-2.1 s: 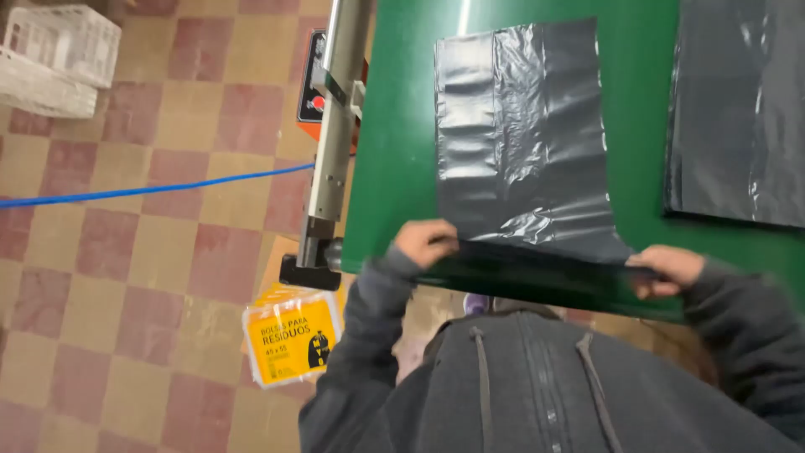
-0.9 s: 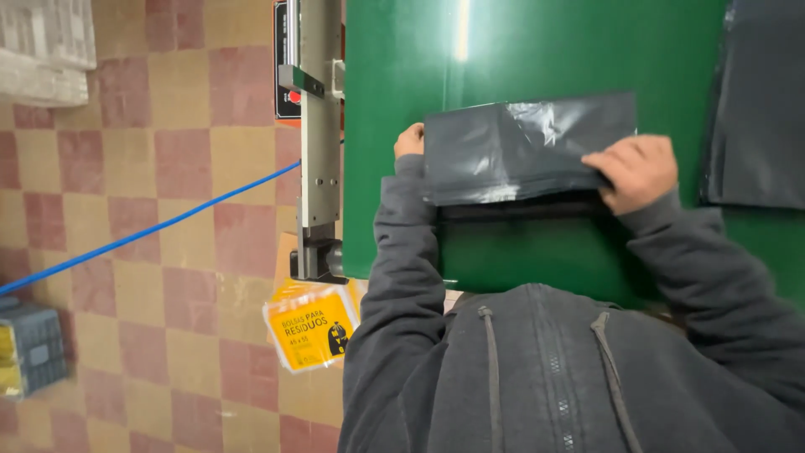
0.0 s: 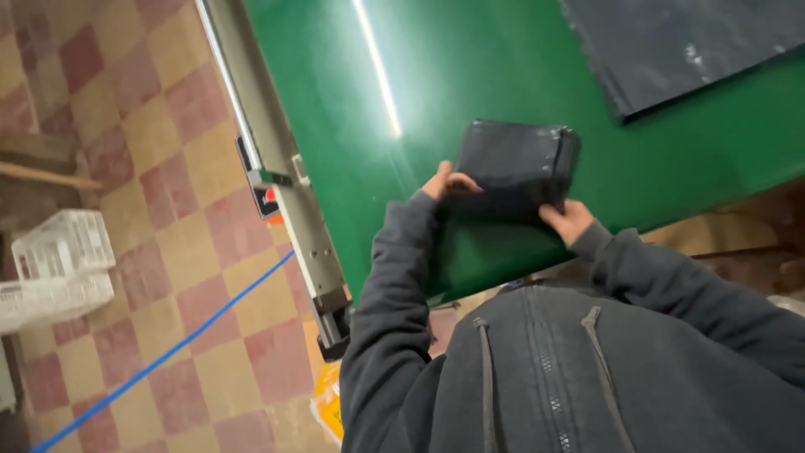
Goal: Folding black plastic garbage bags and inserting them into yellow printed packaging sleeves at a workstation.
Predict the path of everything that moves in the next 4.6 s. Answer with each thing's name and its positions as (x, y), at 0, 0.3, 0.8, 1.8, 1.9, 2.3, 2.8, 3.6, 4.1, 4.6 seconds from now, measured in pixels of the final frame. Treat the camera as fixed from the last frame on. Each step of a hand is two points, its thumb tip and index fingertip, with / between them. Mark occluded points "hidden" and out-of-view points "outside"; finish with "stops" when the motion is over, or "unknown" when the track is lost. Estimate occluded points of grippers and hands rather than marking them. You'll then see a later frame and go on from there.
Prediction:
stack of black garbage bags: (513, 172) (499, 191) (470, 181) stops
stack of black garbage bags: (679, 44) (679, 44) outside (732, 13) (690, 36) (659, 49) (654, 29) (721, 49) (705, 66) (740, 83)
left hand: (474, 178)/(479, 185) (460, 179)/(446, 176) (684, 140)/(678, 79) (660, 50)/(646, 51) (609, 70)/(600, 70) (582, 77)/(568, 75) (559, 67)/(546, 76) (696, 76)/(684, 34) (654, 153)/(634, 100) (651, 65)/(668, 102)
right hand: (543, 209)/(536, 207) (620, 144)/(616, 140) (757, 50)/outside outside outside/(795, 59) outside unknown

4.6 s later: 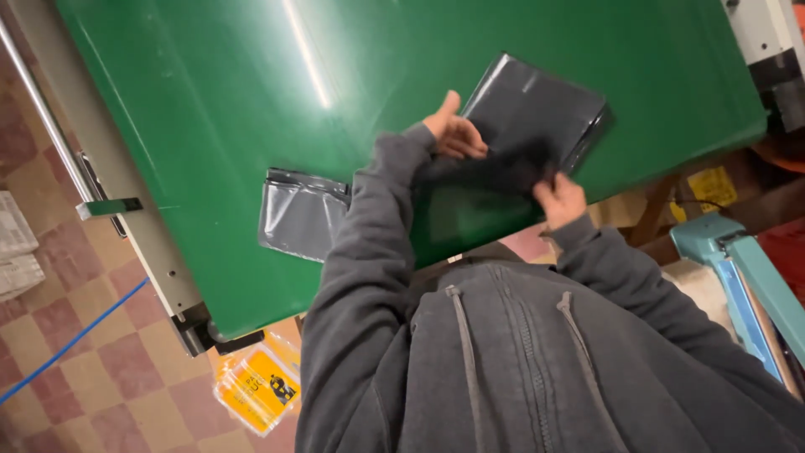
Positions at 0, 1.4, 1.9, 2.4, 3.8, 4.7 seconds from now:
stack of black garbage bags: (528, 128) hidden hidden hidden (481, 199) (474, 198)
yellow printed packaging sleeve: hidden (253, 367) (253, 368) (232, 230) (397, 107) (431, 115)
left hand: (462, 101)/(482, 136) (290, 345)/(282, 349) (265, 352)/(267, 352) (283, 228)/(276, 226) (474, 121)/(468, 117) (418, 195)/(420, 204)

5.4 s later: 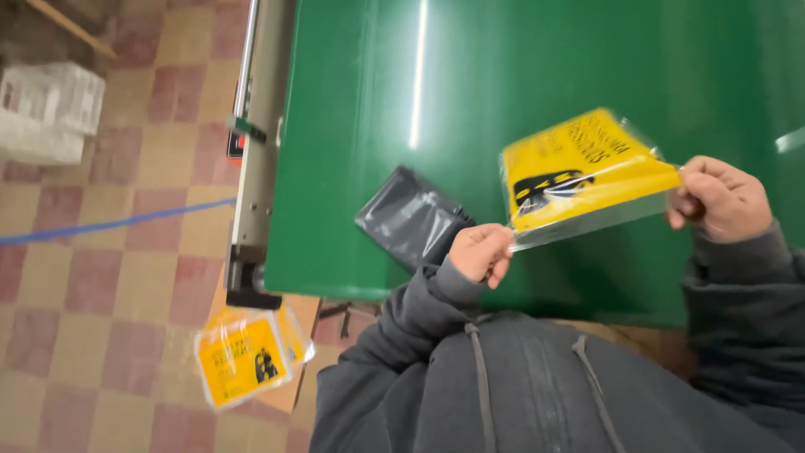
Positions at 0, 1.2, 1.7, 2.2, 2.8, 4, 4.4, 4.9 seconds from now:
stack of black garbage bags: (411, 219) (411, 219) (454, 235) (497, 252) (511, 284) (462, 286) (472, 273) (463, 269)
yellow printed packaging sleeve: (584, 174) hidden hidden hidden (598, 216) stops
yellow printed packaging sleeve: (243, 360) (243, 360) (242, 350) (229, 272) (449, 194) (436, 181) (437, 179) (443, 182)
left hand: (505, 234)/(507, 252) (291, 332)/(290, 331) (280, 346)/(279, 346) (277, 284)/(275, 281) (457, 227)/(451, 220) (477, 213)/(475, 208) (443, 247)/(436, 230) (409, 242)/(412, 247)

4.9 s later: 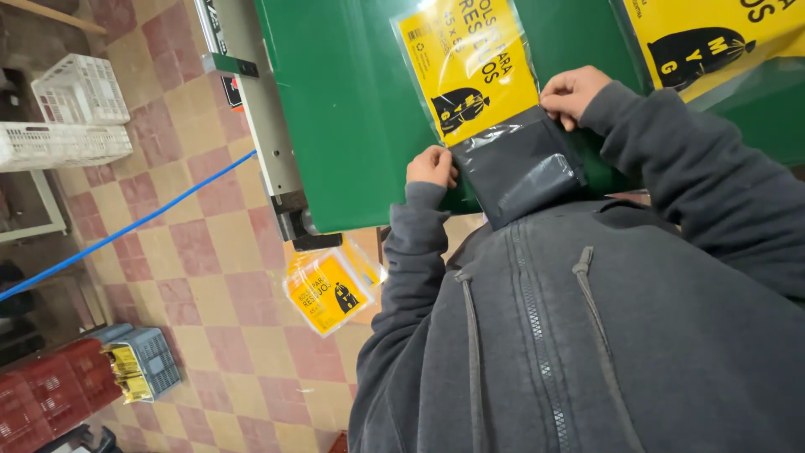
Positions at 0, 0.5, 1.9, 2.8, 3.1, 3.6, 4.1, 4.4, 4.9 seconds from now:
stack of black garbage bags: (518, 166) (538, 196) hidden hidden hidden hidden hidden hidden hidden
yellow printed packaging sleeve: (711, 40) (711, 40) (711, 40) outside outside outside outside outside outside
yellow printed packaging sleeve: (468, 65) (518, 130) (719, 2) outside outside outside outside outside outside
left hand: (447, 151)/(452, 156) (480, 217)/(481, 223) (770, 42)/outside (789, 335)/outside outside outside outside outside outside
right hand: (544, 102)/(545, 109) (599, 168)/(601, 169) (753, 54)/(759, 58) outside outside outside outside outside outside

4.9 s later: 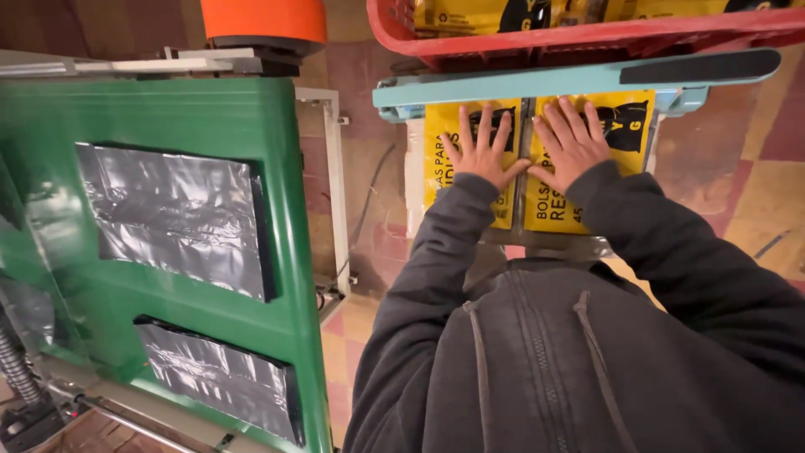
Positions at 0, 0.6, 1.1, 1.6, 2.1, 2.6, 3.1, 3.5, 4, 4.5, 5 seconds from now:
yellow printed packaging sleeve: (589, 161) (586, 167) (593, 168) (581, 163) (567, 167) (567, 167) (568, 165) (572, 166) (575, 170) (607, 189) (509, 194)
yellow printed packaging sleeve: (473, 164) (467, 161) (467, 161) (467, 161) (461, 160) (460, 169) (453, 173) (453, 173) (480, 161) (479, 175) (467, 140)
light blue heat sealer: (569, 83) (557, 78) (537, 83) (530, 83) (538, 79) (559, 83) (538, 93) (499, 91) (514, 101) stops
left hand: (528, 160)/(505, 112) (574, 180)/(560, 131) (592, 187)/(595, 140) (555, 249)/(571, 227) (504, 155)/(461, 129) (494, 211)/(434, 186) (573, 241)/(565, 191) (549, 254)/(551, 217) (462, 166)/(428, 149) (455, 171)/(446, 170) (472, 200)/(460, 178)
right hand: (529, 168)/(539, 116) (598, 78)/(607, 69) (591, 80)/(592, 68) (594, 82)/(592, 68) (597, 86)/(597, 66) (607, 83)/(602, 71) (585, 86)/(585, 77) (583, 78)/(589, 66) (596, 166)/(637, 134) (633, 205)/(636, 190) (527, 195)/(546, 167)

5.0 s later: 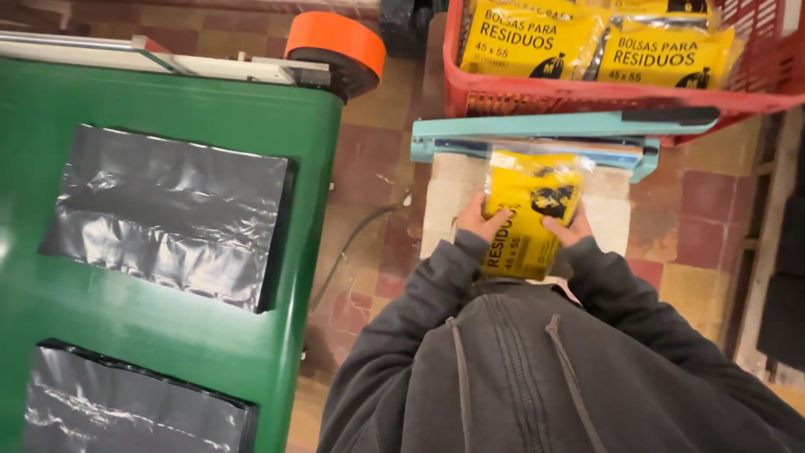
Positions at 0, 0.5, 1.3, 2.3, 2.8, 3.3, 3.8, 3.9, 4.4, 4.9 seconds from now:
stack of black garbage bags: (136, 405) (136, 405) outside (134, 405) (123, 407) (140, 451) outside outside (191, 412) (151, 447)
left hand: (507, 209)/(496, 191) (387, 275)/(370, 283) (249, 445)/(220, 443) outside outside outside outside outside (189, 435)/(214, 429) (224, 376)/(178, 368)
right hand: (544, 218)/(558, 197) (470, 103)/(465, 97) (205, 376)/(231, 362) (113, 329)/(104, 316) (106, 352)/(96, 343) (191, 413)/(175, 412) (184, 435)/(148, 413) (189, 419)/(152, 395) (262, 393)/(255, 392) (281, 198)/(277, 181)

